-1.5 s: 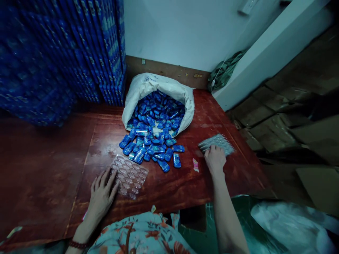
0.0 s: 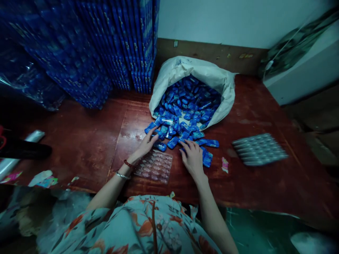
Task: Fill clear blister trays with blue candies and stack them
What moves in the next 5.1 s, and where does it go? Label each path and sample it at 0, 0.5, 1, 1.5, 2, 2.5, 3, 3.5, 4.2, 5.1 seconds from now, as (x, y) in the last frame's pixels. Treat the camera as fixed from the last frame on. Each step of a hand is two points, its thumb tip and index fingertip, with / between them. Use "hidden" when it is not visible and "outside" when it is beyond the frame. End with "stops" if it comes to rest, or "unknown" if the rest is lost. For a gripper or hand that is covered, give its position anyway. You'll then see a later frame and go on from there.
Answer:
blue wrapped candy: (154, 135) (141, 146) (144, 150) (147, 155) (150, 153) (152, 151) stops
blue wrapped candy: hidden (173, 141) (169, 154) (158, 155) stops
blue wrapped candy: hidden (153, 134) (153, 134) (153, 134) (153, 134) (153, 134) (152, 135) (129, 159) (143, 166) (146, 161)
blue wrapped candy: (160, 147) (160, 147) (160, 147) (160, 147) (160, 147) (160, 147) (167, 144) (178, 166) (167, 165) (156, 163)
left hand: (158, 135)/(158, 126) (143, 141)/(140, 138) (146, 157)/(146, 148) (141, 160)/(147, 154) (146, 158)/(152, 156) (147, 148)/(151, 143) (150, 138)/(156, 133) (129, 158)/(130, 154) (142, 172)/(142, 163) (144, 167)/(150, 162)
right hand: (182, 149)/(179, 141) (175, 144)/(170, 140) (173, 155)/(175, 150) (165, 161)/(162, 156) (160, 159)/(154, 155) (169, 147)/(165, 145) (166, 147)/(168, 143) (182, 163)/(181, 159) (169, 170)/(168, 163) (163, 167)/(155, 163)

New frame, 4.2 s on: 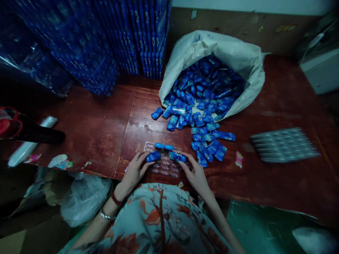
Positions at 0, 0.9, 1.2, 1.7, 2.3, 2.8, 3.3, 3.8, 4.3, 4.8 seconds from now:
blue wrapped candy: (154, 157) (156, 152) (158, 150) (162, 145) stops
blue wrapped candy: (177, 157) (167, 154) (167, 153) (169, 151) (171, 149) stops
blue wrapped candy: (157, 114) (157, 114) (157, 114) (157, 114) (151, 124) (156, 153) (157, 152) (158, 151) stops
blue wrapped candy: hidden hidden hidden (172, 124) (172, 124) (183, 122) (172, 158) (172, 155) (169, 153) (169, 153)
blue wrapped candy: hidden hidden hidden hidden hidden hidden hidden (169, 112) (166, 108) (146, 125)
blue wrapped candy: hidden hidden hidden hidden hidden hidden hidden hidden (180, 118) (197, 143)
left hand: (152, 162)/(152, 153) (154, 157)/(160, 153) (156, 156)/(163, 154) (153, 130)/(156, 123) (150, 125)/(151, 121) (149, 156)/(157, 150) (157, 157)/(159, 157) (158, 158)/(165, 155) (171, 115)/(170, 103) (149, 124)/(146, 119)
right hand: (180, 161)/(178, 154) (173, 159)/(165, 154) (167, 157)/(163, 154) (171, 148)/(172, 140) (183, 132)/(173, 125) (182, 126)/(182, 118) (178, 163)/(173, 158) (170, 159)/(165, 154) (177, 119)/(185, 112) (194, 144)/(197, 140)

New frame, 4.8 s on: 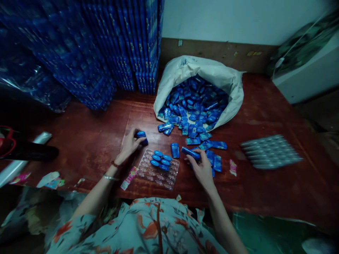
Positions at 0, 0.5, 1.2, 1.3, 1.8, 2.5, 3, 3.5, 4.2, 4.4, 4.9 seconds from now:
clear blister tray: (158, 169) (158, 169) (159, 167) (158, 166) (158, 166) (158, 166) (158, 166) (159, 158) stops
blue wrapped candy: (141, 138) (148, 169) (153, 168) (153, 165) (155, 155) stops
blue wrapped candy: (191, 153) (165, 173) (164, 170) (164, 168) (164, 158) stops
blue wrapped candy: (164, 127) (164, 127) (164, 127) (164, 127) (164, 127) (134, 165) (145, 163) (156, 162) stops
blue wrapped candy: (175, 150) (175, 150) (175, 150) (175, 150) (175, 147) (164, 175) (162, 177) (163, 164) stops
blue wrapped candy: hidden hidden hidden hidden hidden (170, 129) (170, 129) (170, 129) (160, 128) (134, 145) (144, 165)
blue wrapped candy: hidden hidden hidden hidden hidden (195, 161) (195, 161) (195, 161) (198, 152) (180, 172) (168, 171)
left hand: (144, 137)/(141, 132) (145, 172)/(149, 167) (149, 172)/(155, 168) (153, 173)/(157, 170) (158, 136)/(160, 132) (131, 166)/(129, 162) (146, 178)/(155, 172) (157, 163)/(160, 156) (161, 131)/(165, 126) (136, 144)/(134, 140) (143, 168)/(143, 163)
right hand: (188, 154)/(190, 150) (172, 178)/(165, 172) (167, 173)/(160, 168) (168, 173)/(160, 168) (173, 145)/(178, 137) (172, 182)/(167, 177) (162, 180)/(158, 178) (185, 165)/(177, 156) (192, 154)/(194, 145) (184, 169)/(181, 163) (171, 173)/(172, 169)

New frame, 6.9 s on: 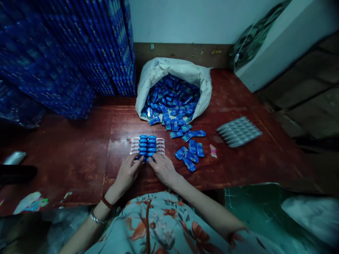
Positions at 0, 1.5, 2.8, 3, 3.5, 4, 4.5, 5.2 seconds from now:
blue wrapped candy: (154, 121) (128, 142) (131, 138) (132, 138) hidden hidden hidden (137, 135)
blue wrapped candy: (181, 152) (165, 140) (162, 141) stops
left hand: (139, 163)/(146, 156) (128, 144)/(125, 139) (130, 140)/(131, 135) (129, 141)/(134, 136) (133, 137)/(136, 138) (135, 136)/(138, 136) (136, 137)/(141, 135) (147, 122)/(151, 118)
right hand: (152, 162)/(148, 160) (168, 141)/(167, 138) (165, 143)/(164, 140) (165, 142)/(165, 141) (165, 141)/(164, 141) (162, 140)/(159, 139) (159, 143)/(160, 139) (176, 139)/(177, 135)

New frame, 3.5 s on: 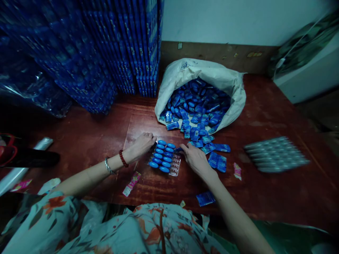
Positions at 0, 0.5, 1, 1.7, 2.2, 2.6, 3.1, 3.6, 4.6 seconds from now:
blue wrapped candy: hidden hidden hidden (168, 121) (136, 146) (150, 145) (149, 141) hidden hidden
blue wrapped candy: hidden hidden (197, 144) (199, 148) (180, 156) (176, 155) hidden hidden (179, 153)
blue wrapped candy: hidden hidden hidden (177, 137) (177, 137) (177, 137) (177, 137) (177, 137) (183, 129)
blue wrapped candy: hidden hidden hidden hidden hidden hidden hidden (203, 153) (194, 147)
left hand: (150, 141)/(152, 142) (151, 139)/(154, 140) (152, 141)/(158, 140) (165, 127)/(170, 123) (135, 147)/(135, 144) (148, 146)/(153, 143) (147, 143)/(148, 142) (150, 148)/(155, 149) (187, 131)/(191, 124)
right hand: (183, 150)/(182, 150) (181, 149)/(177, 148) (177, 152)/(178, 148) (195, 150)/(197, 145) (185, 161)/(180, 156) (185, 158)/(176, 154) (183, 157)/(175, 154) (183, 156)/(175, 151) (190, 148)/(190, 142)

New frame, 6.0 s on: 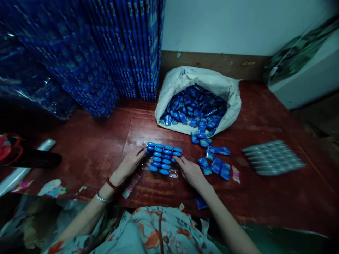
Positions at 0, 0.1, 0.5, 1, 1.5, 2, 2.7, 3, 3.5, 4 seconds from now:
blue wrapped candy: (201, 202) (201, 202) (201, 202) (201, 202) (201, 202) (201, 202) (198, 186) (197, 180) (146, 177) (144, 160)
blue wrapped candy: hidden hidden hidden hidden hidden (200, 157) (207, 180) (218, 183) (177, 170) (174, 168)
left hand: (145, 155)/(150, 150) (146, 156)/(151, 152) (145, 155)/(151, 157) (150, 155)/(151, 157) (149, 154)/(155, 143) (160, 159)/(163, 148) (190, 170)/(195, 160) (198, 192)/(196, 175) (144, 177)/(144, 173) (140, 163)/(147, 160)
right hand: (180, 164)/(172, 156) (178, 164)/(174, 153) (203, 178)/(201, 168) (183, 161)/(187, 150) (216, 158)/(221, 151) (197, 154)/(197, 148) (206, 180)/(208, 177) (216, 178)/(217, 172) (183, 174)/(176, 168) (179, 171)/(171, 167)

